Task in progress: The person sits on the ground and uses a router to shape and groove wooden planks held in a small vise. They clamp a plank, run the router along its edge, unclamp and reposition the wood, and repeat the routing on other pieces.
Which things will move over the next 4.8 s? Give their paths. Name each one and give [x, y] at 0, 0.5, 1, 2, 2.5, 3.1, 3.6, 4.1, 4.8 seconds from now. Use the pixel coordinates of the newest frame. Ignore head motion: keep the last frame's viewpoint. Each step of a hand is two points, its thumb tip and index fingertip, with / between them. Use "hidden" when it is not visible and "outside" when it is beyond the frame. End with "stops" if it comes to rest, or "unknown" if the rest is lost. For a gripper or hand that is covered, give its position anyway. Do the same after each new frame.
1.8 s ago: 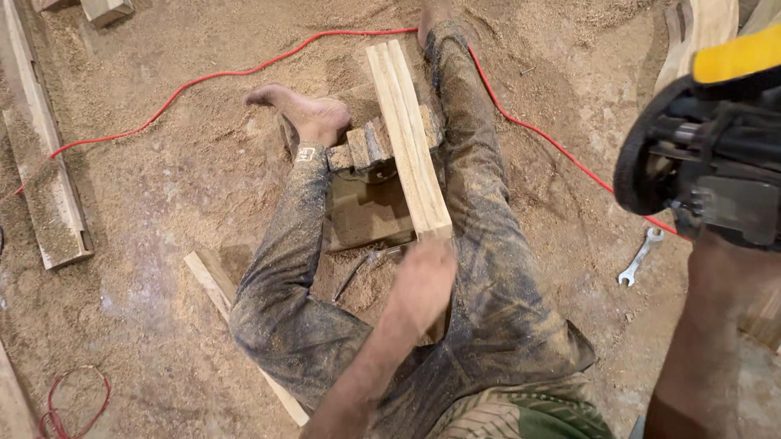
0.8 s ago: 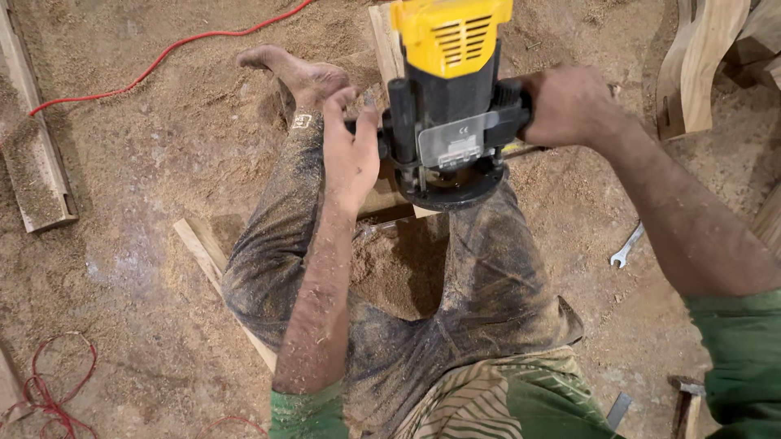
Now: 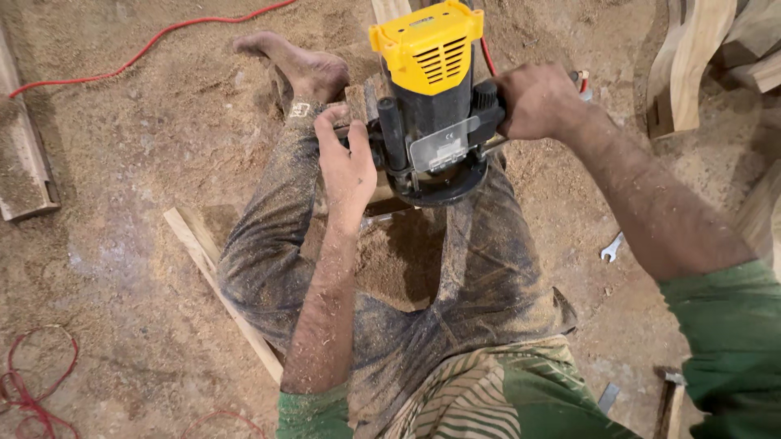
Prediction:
yellow and black router: [433, 104] [440, 111] [444, 113] [446, 119] [447, 116] [448, 119] [459, 112] [462, 105] [456, 103]
left hand: [356, 122]/[342, 107] [361, 121]/[343, 107] [362, 121]/[352, 117] [365, 113]/[358, 114] [365, 107]/[361, 109] [366, 100]/[360, 108] [365, 93]/[361, 98] [366, 86]/[361, 84] [365, 80]/[359, 75]
right hand: [490, 116]/[503, 103] [476, 145]/[504, 117] [485, 141]/[520, 129] [493, 132]/[493, 104] [495, 127]/[489, 97] [493, 129]/[499, 110] [496, 126]/[503, 104] [498, 113]/[502, 78] [479, 101]/[505, 72]

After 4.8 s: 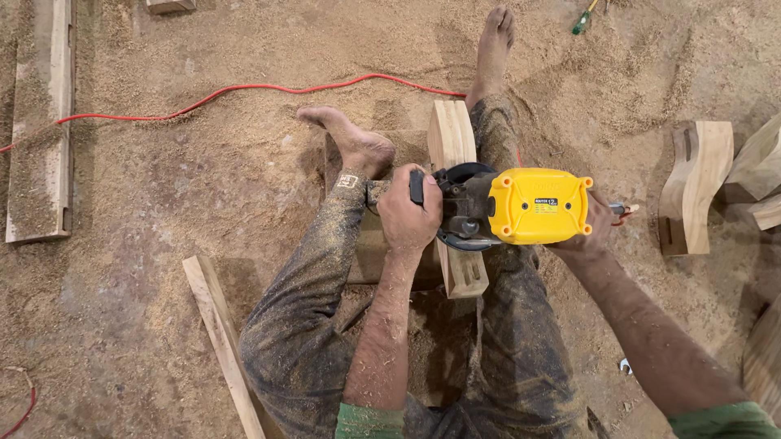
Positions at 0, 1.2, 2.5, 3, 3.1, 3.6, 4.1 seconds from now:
yellow and black router: [506, 207] [502, 193] [486, 112] [474, 107] [473, 104] [466, 103] [459, 101]
left hand: [429, 176]/[422, 169] [426, 151]/[422, 144] [413, 74]/[410, 81] [405, 65]/[405, 83] [404, 60]/[402, 78] [405, 45]/[401, 68] [399, 45]/[399, 66]
right hand: [523, 206]/[550, 186] [541, 175]/[557, 182] [521, 124]/[539, 123] [513, 112]/[537, 103] [511, 114]/[536, 99] [518, 113]/[536, 101] [519, 115]/[537, 106]

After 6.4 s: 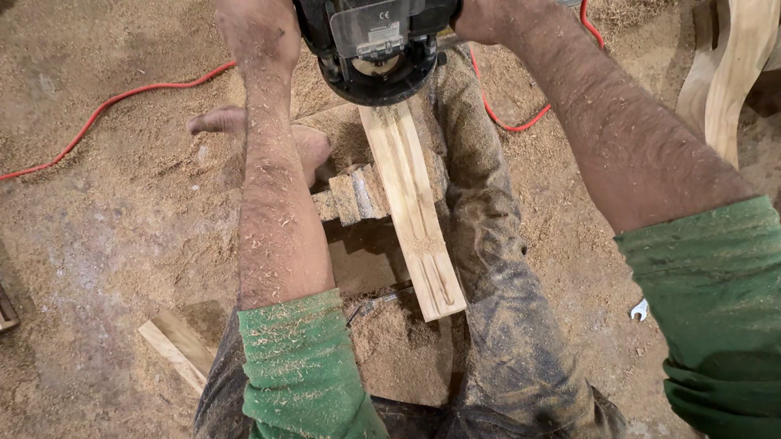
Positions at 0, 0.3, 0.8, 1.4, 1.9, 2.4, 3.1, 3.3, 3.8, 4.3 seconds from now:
yellow and black router: hidden hidden [610, 57] [689, 156] [702, 157] stops

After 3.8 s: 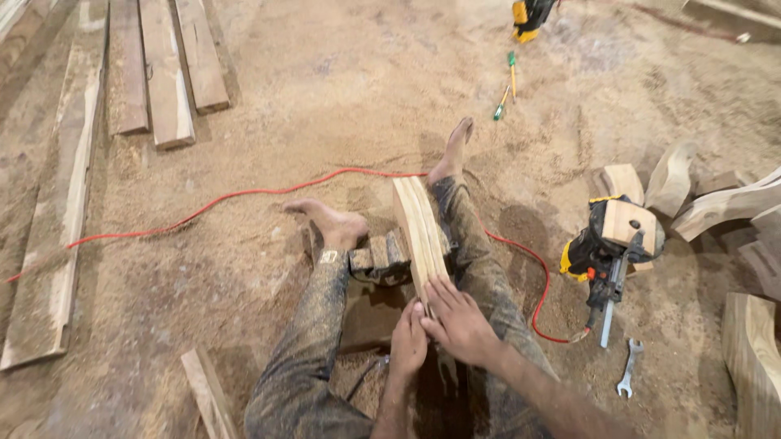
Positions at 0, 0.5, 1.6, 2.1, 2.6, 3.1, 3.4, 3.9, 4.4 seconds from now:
left hand: [419, 304]/[420, 296] [421, 304]/[420, 295] [428, 303]/[416, 295] [433, 305]/[418, 293] [404, 324]/[396, 324] [372, 360]/[365, 364] [380, 359]/[371, 363] [397, 361]/[387, 363] [433, 347]/[435, 354]
right hand: [426, 319]/[429, 285] [439, 335]/[436, 299] [390, 194]/[398, 179] [412, 202]/[423, 178] [444, 306]/[444, 287] [439, 307]/[439, 291] [442, 307]/[439, 293] [445, 305]/[440, 292] [452, 306]/[439, 297]

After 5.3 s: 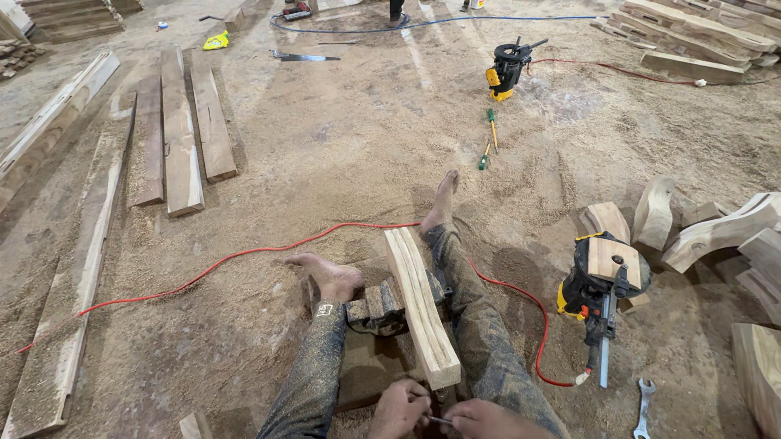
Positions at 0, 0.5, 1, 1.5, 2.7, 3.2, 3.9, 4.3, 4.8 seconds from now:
metal vise handle rod: [437, 420] [482, 282] [457, 292] hidden hidden hidden [447, 297] [447, 291] [446, 283]
left hand: [428, 399]/[424, 396] [411, 364]/[405, 365] [417, 363]/[410, 358] [424, 360]/[409, 355] [435, 345]/[434, 348] [438, 346]/[437, 342] [438, 348]/[427, 350] [435, 354]/[425, 355] [433, 359]/[424, 356]
right hand: [458, 422]/[453, 427] [482, 281]/[471, 272] [464, 308]/[461, 307] [458, 291]/[454, 286] [457, 293]/[459, 303] [450, 295]/[453, 304] [450, 296]/[451, 301] [447, 298]/[442, 307] [448, 285]/[444, 287]

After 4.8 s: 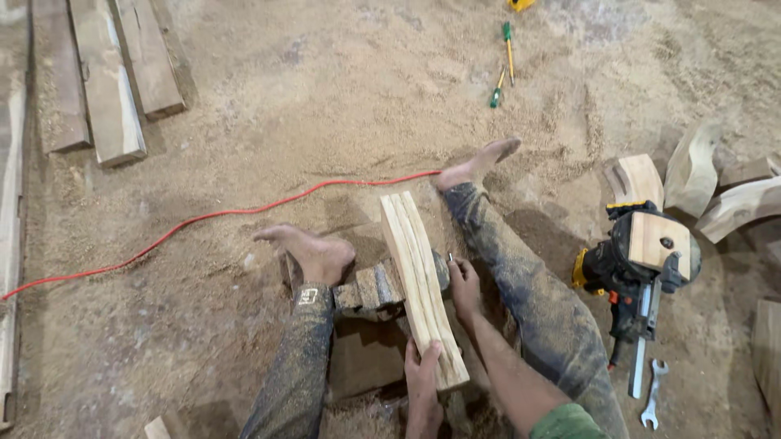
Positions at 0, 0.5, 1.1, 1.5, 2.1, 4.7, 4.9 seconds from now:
grooved curved wooden planks: [422, 288] [424, 288] [433, 296] [489, 323] outside outside outside
metal vise handle rod: [451, 260] [445, 236] [464, 297] hidden hidden hidden hidden
curved wooden piece: [769, 354] [769, 354] [769, 354] [769, 354] [769, 354] outside outside
left hand: [435, 343]/[422, 334] [439, 340]/[422, 332] [452, 361]/[418, 345] [485, 406]/[467, 352] [423, 390]/[409, 359] [395, 378]/[382, 356] [397, 379]/[384, 357]
right hand: [451, 256]/[446, 256] [448, 209]/[438, 219] [451, 339]/[451, 332] [485, 383]/[469, 334] outside outside outside

